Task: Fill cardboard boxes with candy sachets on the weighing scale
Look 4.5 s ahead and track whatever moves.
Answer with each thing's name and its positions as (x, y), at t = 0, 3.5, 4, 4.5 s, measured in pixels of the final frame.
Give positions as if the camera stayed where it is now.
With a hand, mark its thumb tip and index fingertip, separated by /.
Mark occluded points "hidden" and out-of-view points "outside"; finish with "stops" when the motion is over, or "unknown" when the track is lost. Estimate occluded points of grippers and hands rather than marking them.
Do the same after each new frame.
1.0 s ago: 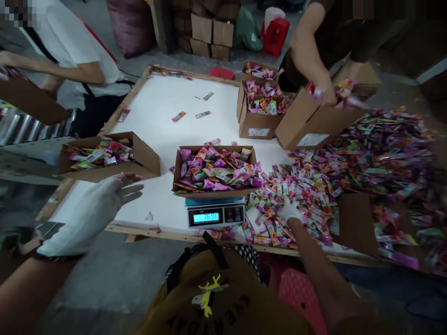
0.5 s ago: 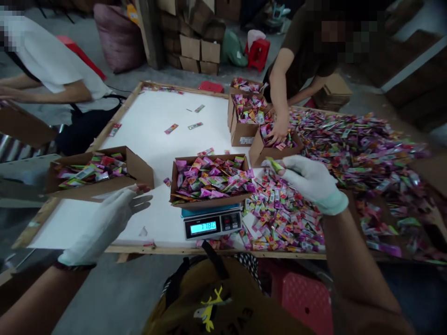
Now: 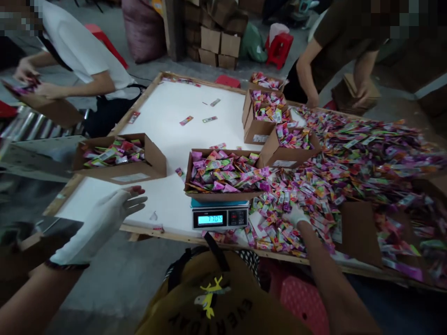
cardboard box of candy sachets: (290, 147) (290, 147) (290, 147) (220, 185)
left hand: (136, 188)/(139, 189) (163, 195)/(170, 198) (168, 176)/(168, 172) (206, 155)/(209, 155)

